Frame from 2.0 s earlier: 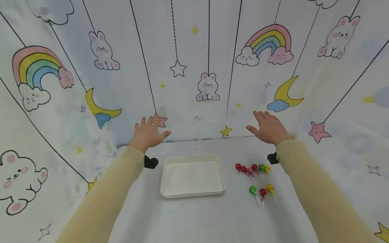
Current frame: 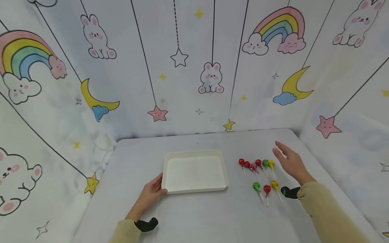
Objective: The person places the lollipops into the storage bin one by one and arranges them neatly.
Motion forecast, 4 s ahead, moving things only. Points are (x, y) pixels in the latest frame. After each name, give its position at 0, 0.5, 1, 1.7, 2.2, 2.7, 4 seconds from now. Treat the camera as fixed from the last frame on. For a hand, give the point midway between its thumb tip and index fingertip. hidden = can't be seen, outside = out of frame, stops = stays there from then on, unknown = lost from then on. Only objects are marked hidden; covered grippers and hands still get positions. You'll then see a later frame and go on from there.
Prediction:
yellow lollipop: (272, 165) (272, 165) (272, 164) (227, 139) (174, 160) (169, 161) (170, 163)
right hand: (276, 146) (274, 161) (273, 164) (228, 139) (175, 160) (170, 163) (178, 154)

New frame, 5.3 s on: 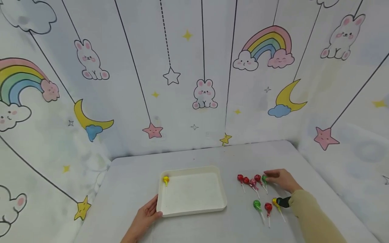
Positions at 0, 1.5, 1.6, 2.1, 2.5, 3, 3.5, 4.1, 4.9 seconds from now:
green lollipop: (264, 178) (181, 172) (175, 176) (171, 180) stops
right hand: (266, 178) (182, 171) (176, 175) (171, 180) (170, 180) (170, 179) (183, 170) (254, 166) (259, 174)

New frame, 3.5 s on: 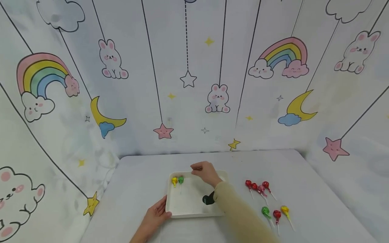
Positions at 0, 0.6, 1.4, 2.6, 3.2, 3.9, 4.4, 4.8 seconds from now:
red lollipop: (266, 185) (266, 185) (268, 180) (187, 179) stops
right hand: (194, 171) (263, 172) (268, 180) (187, 177) (185, 182) (191, 177) (243, 166) (259, 184)

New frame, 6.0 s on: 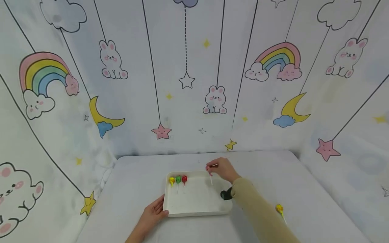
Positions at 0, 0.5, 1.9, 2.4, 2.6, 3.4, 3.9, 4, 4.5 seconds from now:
pink lollipop: (208, 169) (192, 180) stops
red lollipop: (250, 186) (250, 186) (250, 186) (250, 186) (251, 185) (232, 165) (199, 177) stops
right hand: (209, 169) (191, 180) (227, 169) (254, 184) (252, 186) (232, 166) (198, 177) stops

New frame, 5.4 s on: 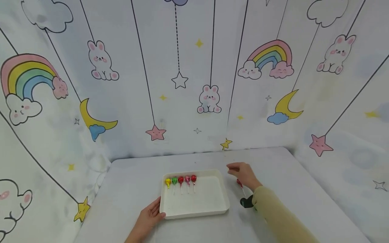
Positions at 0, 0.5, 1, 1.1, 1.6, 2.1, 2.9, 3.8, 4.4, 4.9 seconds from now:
red lollipop: (239, 182) (239, 182) (239, 175) (235, 170) (203, 172) (201, 178) stops
yellow lollipop: (275, 205) (275, 205) (275, 205) (275, 205) (275, 205) (275, 205) (275, 205) (275, 205) (274, 203) (239, 171)
right hand: (228, 170) (242, 181) (239, 177) (236, 171) (204, 173) (201, 179) (202, 177) (276, 194) (274, 203) (240, 172)

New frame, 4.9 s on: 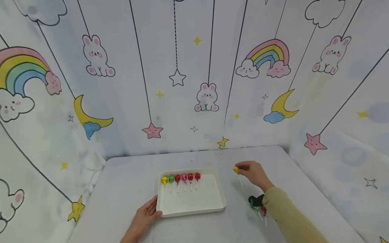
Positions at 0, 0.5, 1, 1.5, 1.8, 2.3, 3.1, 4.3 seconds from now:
yellow lollipop: (236, 169) (203, 172) (203, 175) stops
red lollipop: (264, 210) (264, 210) (264, 210) (264, 210) (264, 210) (264, 210) (264, 208) (192, 178)
right hand: (237, 171) (203, 173) (204, 176) (204, 176) (210, 171) (253, 173) (265, 207) (194, 179)

